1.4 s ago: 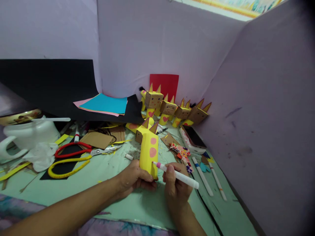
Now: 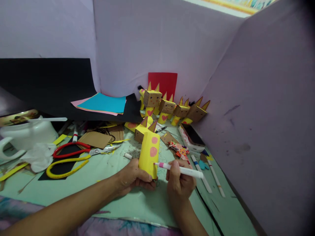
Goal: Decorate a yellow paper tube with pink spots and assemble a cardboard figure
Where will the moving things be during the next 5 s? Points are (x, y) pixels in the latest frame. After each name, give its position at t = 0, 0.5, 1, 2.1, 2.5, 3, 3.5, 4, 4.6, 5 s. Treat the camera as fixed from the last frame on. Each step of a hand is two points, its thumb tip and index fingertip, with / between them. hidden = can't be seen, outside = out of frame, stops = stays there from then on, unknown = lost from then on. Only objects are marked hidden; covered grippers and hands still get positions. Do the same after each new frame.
left hand: (152, 180)/(157, 171) (151, 176)/(156, 169) (152, 178)/(157, 169) (149, 173)/(155, 168) (149, 174)/(155, 167) stops

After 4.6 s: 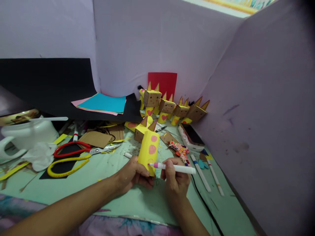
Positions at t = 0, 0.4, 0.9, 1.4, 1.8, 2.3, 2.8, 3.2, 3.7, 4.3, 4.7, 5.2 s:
yellow paper tube figure with pink spots and cardboard head: (149, 147) (149, 148) (148, 146) (145, 144) stops
white marker with pink tip: (173, 168) (174, 168) (182, 173) (177, 150) (172, 162) stops
left hand: (150, 175)/(155, 169) (149, 175)/(155, 169) (149, 173)/(154, 168) (147, 169)/(153, 163) (144, 167)/(152, 163) (145, 168)/(152, 163) (144, 168)/(152, 163) (144, 169)/(151, 164) (145, 169)/(151, 165) (144, 168)/(150, 164) (144, 167)/(150, 163) (143, 166)/(151, 163)
right hand: (169, 161)/(164, 167) (168, 161)/(163, 167) (179, 166)/(173, 167) (176, 146)/(174, 144) (166, 159)/(164, 159) (163, 159)/(160, 158) (164, 154)/(162, 160) (162, 155)/(160, 160) (162, 155)/(160, 162) (162, 154)/(161, 162) (163, 154)/(161, 160) (163, 153)/(162, 160)

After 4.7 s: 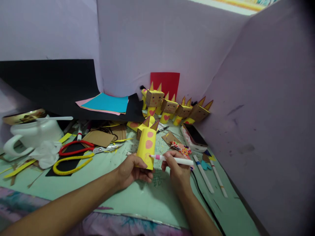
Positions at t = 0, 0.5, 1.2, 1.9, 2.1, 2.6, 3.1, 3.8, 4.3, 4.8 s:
white marker with pink tip: (172, 159) (172, 160) (173, 157) (169, 159) (167, 159) (170, 161) (170, 160) (171, 160) (171, 161) (210, 172)
right hand: (165, 154)/(163, 160) (165, 153)/(164, 160) (167, 151)/(165, 156) (166, 155)/(164, 156) (165, 156)/(163, 158) (165, 156)/(163, 161) (166, 155)/(163, 160) (169, 151)/(163, 160) (169, 151)/(162, 161) (205, 163)/(197, 170)

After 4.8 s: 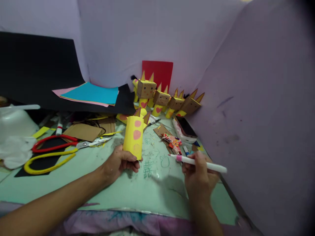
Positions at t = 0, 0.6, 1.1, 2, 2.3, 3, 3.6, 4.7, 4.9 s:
white marker with pink tip: (198, 163) (178, 188) (175, 192) (174, 197) (174, 197) (176, 197) (163, 149) (160, 152) (159, 153)
right hand: (194, 154)/(185, 161) (172, 184)/(169, 183) (169, 190)/(167, 188) (173, 199)/(166, 189) (172, 198)/(166, 188) (173, 199)/(167, 191) (167, 143)/(161, 145) (161, 147)/(155, 150) (160, 147)/(154, 150)

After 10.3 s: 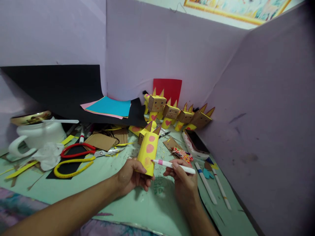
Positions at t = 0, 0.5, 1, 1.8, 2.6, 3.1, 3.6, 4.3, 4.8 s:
left hand: (145, 171)/(152, 168) (147, 174)/(152, 170) (147, 174)/(153, 168) (147, 173)/(153, 169) (147, 172)/(153, 167) (148, 173)/(152, 168) (148, 173)/(152, 168) (150, 174)/(152, 170) (151, 175)/(153, 169)

